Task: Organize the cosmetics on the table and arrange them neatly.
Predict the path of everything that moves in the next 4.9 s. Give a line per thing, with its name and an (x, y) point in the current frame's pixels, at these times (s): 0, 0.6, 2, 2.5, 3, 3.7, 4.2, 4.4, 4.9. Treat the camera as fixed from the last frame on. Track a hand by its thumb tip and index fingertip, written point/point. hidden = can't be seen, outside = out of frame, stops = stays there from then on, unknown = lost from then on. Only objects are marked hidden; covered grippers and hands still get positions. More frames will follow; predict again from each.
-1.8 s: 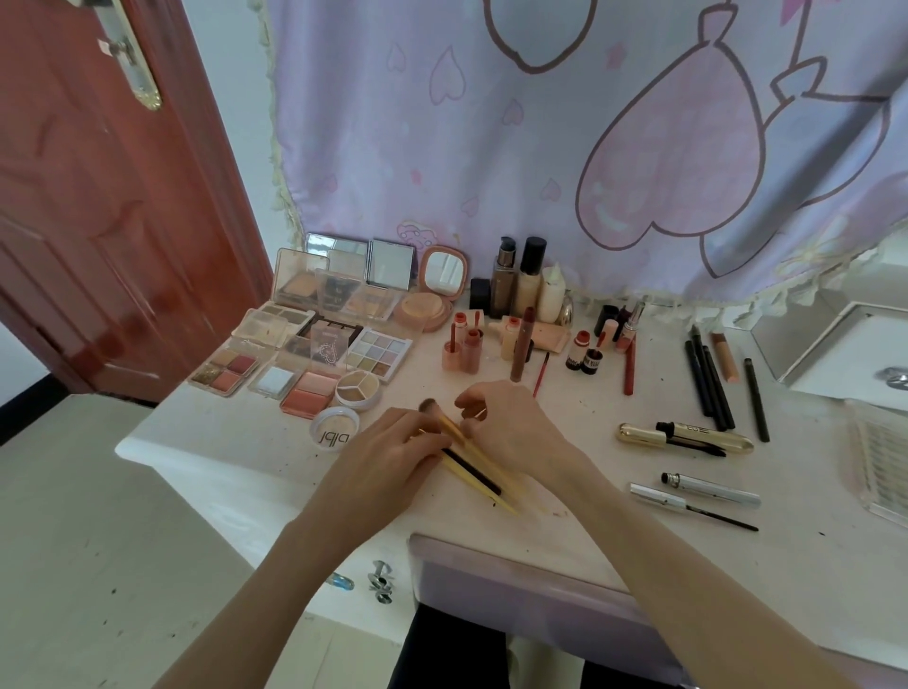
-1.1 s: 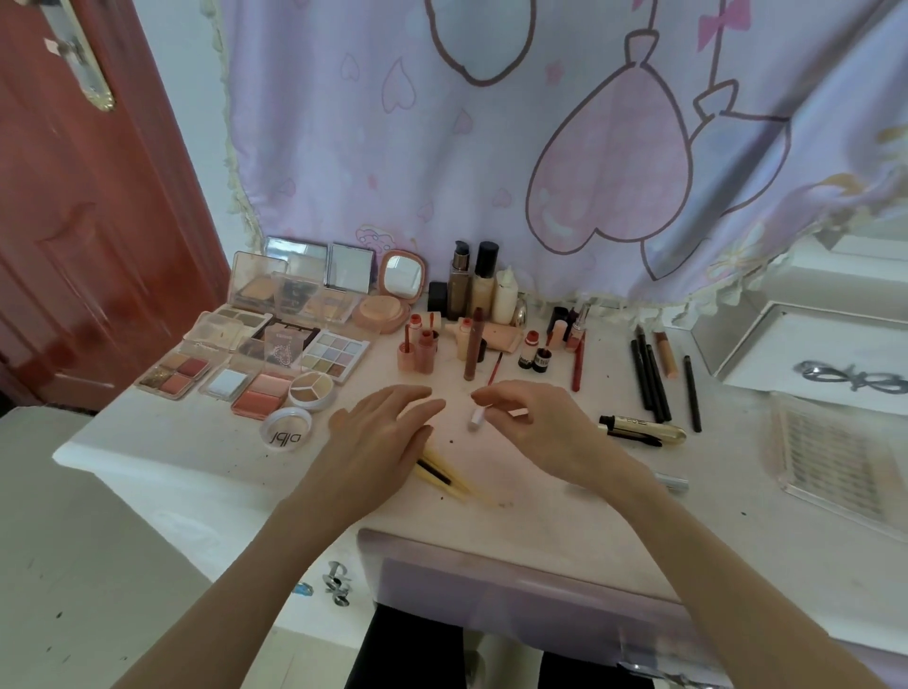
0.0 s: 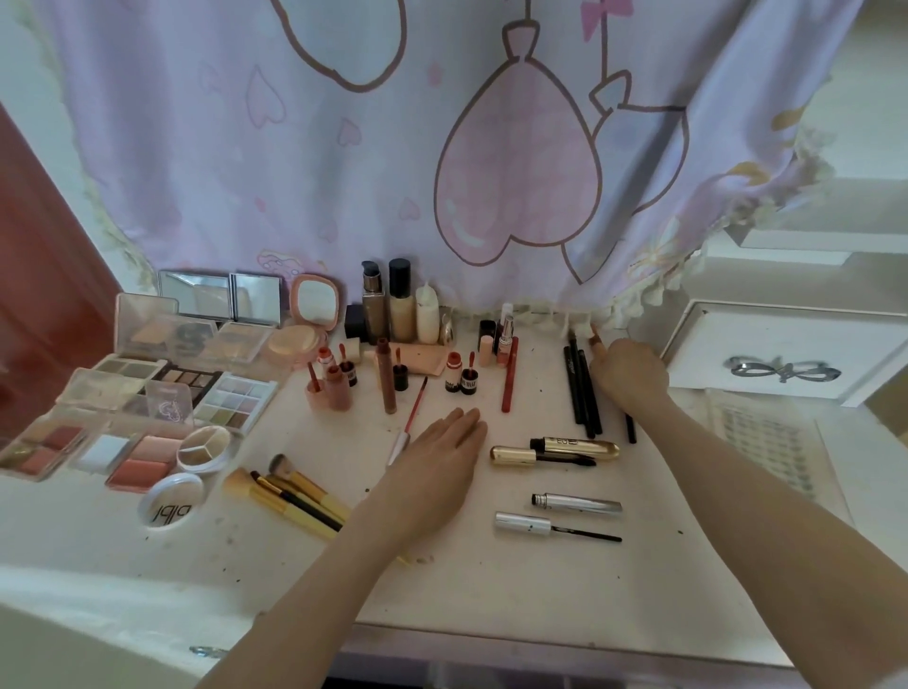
peach lip gloss tube: (600, 351) (590, 379) (488, 428) (504, 420) (523, 394) (472, 395) stops
lip gloss applicator cap: (594, 340) (564, 352) (459, 409) (436, 406) (436, 410) (448, 399) stops
slim black eyeliner pencil: (630, 423) (630, 423) (630, 423) (630, 423) hidden hidden hidden hidden (623, 402)
left hand: (466, 445)/(486, 403) (477, 407)/(476, 361) (460, 398)/(444, 400) (447, 410)/(440, 402) (437, 396)/(439, 417) (443, 386)/(451, 390) (441, 392)/(453, 390) (442, 389)/(449, 382) (474, 448)/(483, 415)
right hand: (602, 353)/(611, 367) (607, 399)/(597, 408) (484, 426)/(467, 437) (495, 416)/(485, 414) (526, 382)/(511, 384) (475, 382)/(468, 401) (470, 396)/(461, 397) (468, 399)/(460, 400) (617, 385)/(619, 385)

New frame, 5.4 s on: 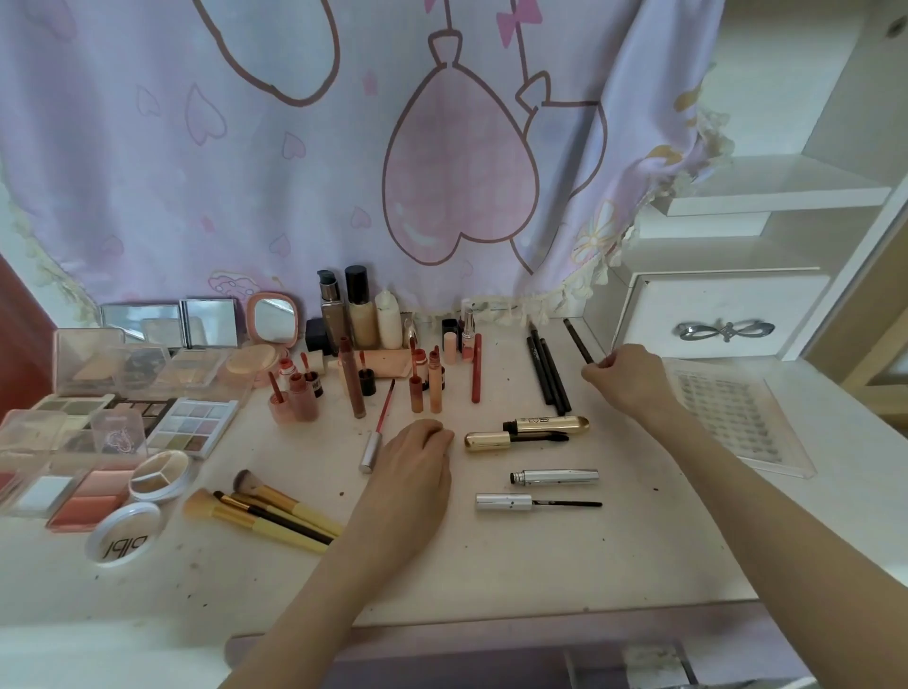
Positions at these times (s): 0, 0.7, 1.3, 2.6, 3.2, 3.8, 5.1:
slim black eyeliner pencil: (583, 349) (581, 397) (605, 419) (760, 406) (679, 413) (708, 410) (708, 410)
short black eyeliner cap: hidden hidden (564, 402) (686, 395) (682, 405) (686, 416) (777, 409)
clear false eyelash case: (735, 415) (735, 415) (735, 415) (735, 415) (735, 415) (735, 415) (701, 389)
left hand: (450, 438)/(458, 406) (525, 413)/(523, 408) (543, 402)/(552, 407) (639, 395)/(629, 398) (619, 400)/(629, 406) (642, 386)/(636, 386) (766, 380)/(754, 363)
right hand: (592, 372)/(607, 387) (558, 387)/(541, 401) (550, 415)/(544, 430) (707, 389)/(707, 410) (650, 406)/(649, 407) (698, 380)/(678, 382) (857, 407)/(837, 394)

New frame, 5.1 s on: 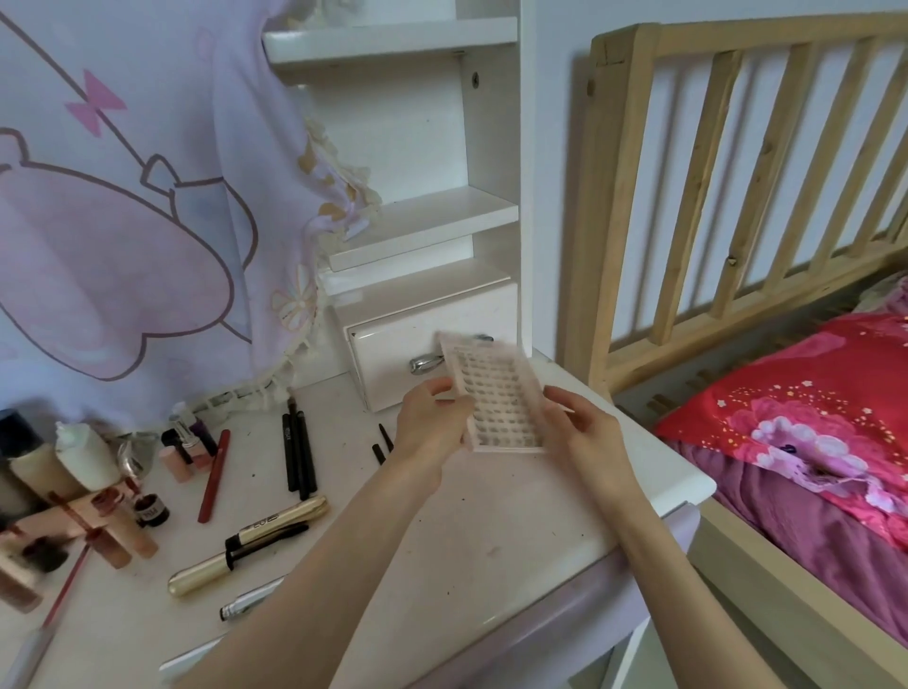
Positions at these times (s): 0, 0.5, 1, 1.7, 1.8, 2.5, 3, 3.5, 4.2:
clear false eyelash case: (495, 396) (527, 371) (563, 384) (576, 379) (577, 379) (549, 406) (517, 424) stops
left hand: (470, 398)/(466, 382) (552, 412)/(478, 342) (588, 419)/(550, 356) (576, 408)/(581, 403) (571, 405)/(578, 405) (529, 371)/(529, 381) (458, 334)/(483, 310) (456, 344)/(466, 299) (383, 375)/(404, 341)
right hand: (544, 398)/(536, 388) (557, 402)/(555, 404) (577, 384)/(536, 371) (560, 403)/(573, 348) (562, 399)/(575, 345) (562, 390)/(546, 366) (563, 415)/(573, 397) (506, 434)/(562, 396) (495, 428)/(501, 405)

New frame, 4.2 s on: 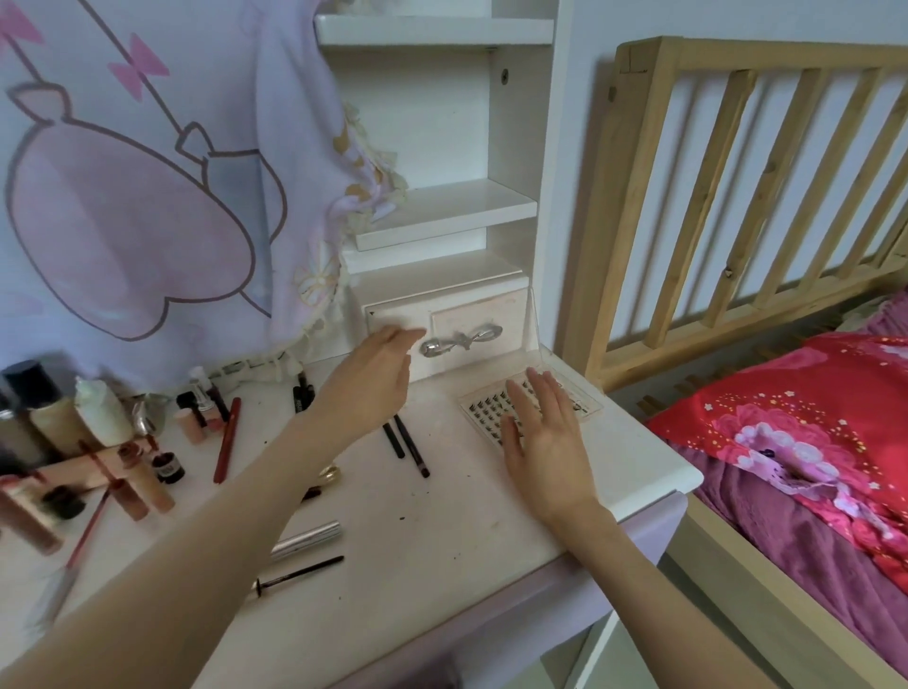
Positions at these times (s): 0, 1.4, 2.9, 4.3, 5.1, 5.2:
slim black eyeliner pencil: (410, 443) (437, 406) (457, 425) (454, 435) (463, 425) (463, 425)
short black eyeliner cap: (393, 439) hidden hidden (426, 432) (487, 414) (478, 410)
thin black makeup pencil: (317, 416) (317, 416) (334, 392) (263, 435) (440, 436) (440, 436)
left hand: (400, 354)/(421, 324) (357, 431)/(363, 425) (264, 433)/(281, 393) (269, 448)/(278, 454) (442, 426)/(447, 422) (432, 428)/(443, 415)
right hand: (504, 411)/(508, 391) (425, 427)/(425, 418) (349, 395)/(362, 407) (444, 447)/(438, 438) (489, 421)/(489, 413) (484, 413)/(484, 409)

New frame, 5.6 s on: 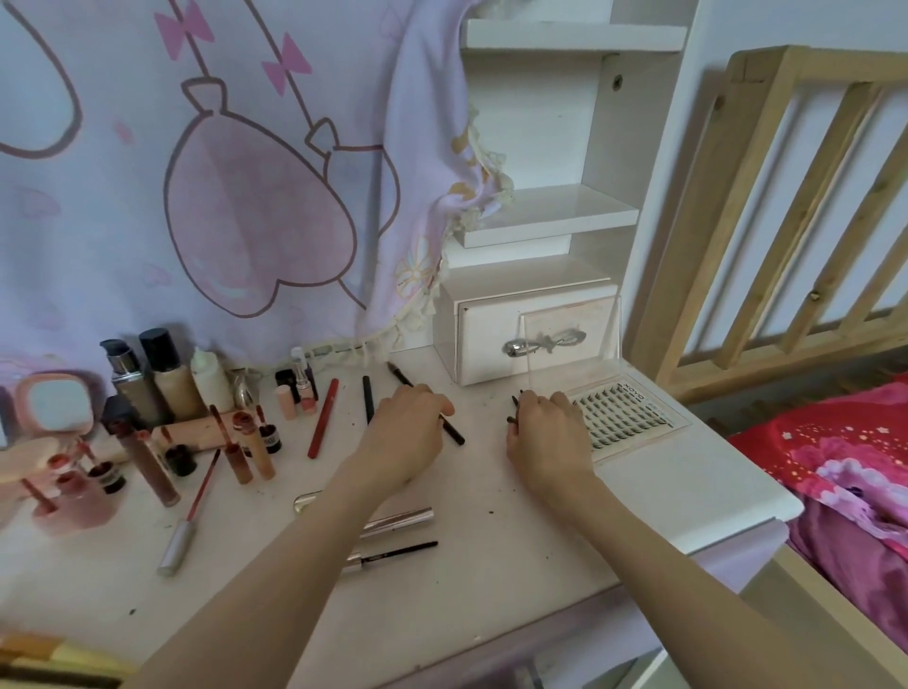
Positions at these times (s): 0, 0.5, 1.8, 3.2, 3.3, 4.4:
slim black eyeliner pencil: (518, 405) (541, 416) stops
long black brow pencil: (427, 405) (426, 404) (468, 433) (507, 449) (510, 443) (517, 425)
left hand: (434, 410)/(451, 398) (405, 407)/(429, 380) (404, 398)/(425, 409) (463, 445)/(466, 423) (458, 435)/(463, 414) (499, 421)/(503, 414)
right hand: (520, 411)/(524, 407) (445, 418)/(455, 408) (459, 435)/(457, 448) (531, 467)/(520, 447) (533, 455)/(522, 437) (546, 449)/(542, 453)

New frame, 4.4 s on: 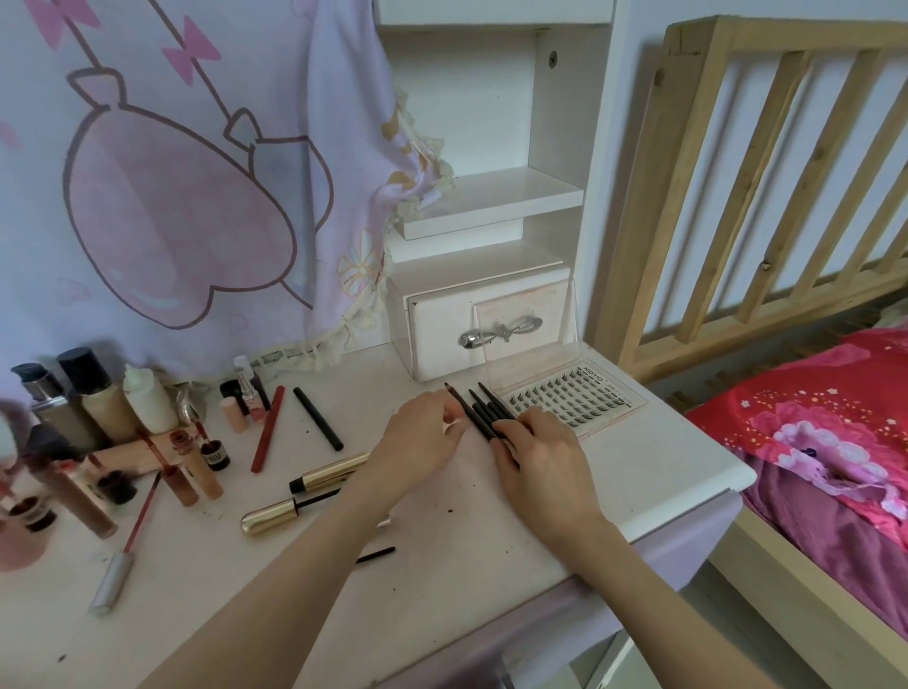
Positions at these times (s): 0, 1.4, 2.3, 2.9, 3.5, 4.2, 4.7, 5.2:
long black brow pencil: (474, 419) hidden hidden hidden (443, 410) stops
thick black eyeliner pen: (318, 419) (359, 388) (352, 426) (388, 406) (364, 450) (441, 402) (445, 427) (456, 418)
left hand: (457, 416)/(461, 408) (312, 425)/(302, 396) (351, 436)/(348, 449) (380, 446)/(382, 462) (351, 426)/(349, 434) (406, 412)/(397, 413) (438, 417)/(433, 413) (436, 428)/(453, 425)
right hand: (503, 441)/(502, 445) (388, 376)/(386, 380) (364, 413)/(348, 425) (389, 401)/(373, 420) (347, 453)/(350, 450) (435, 406)/(446, 403) (471, 429)/(462, 428) (484, 456)/(480, 455)

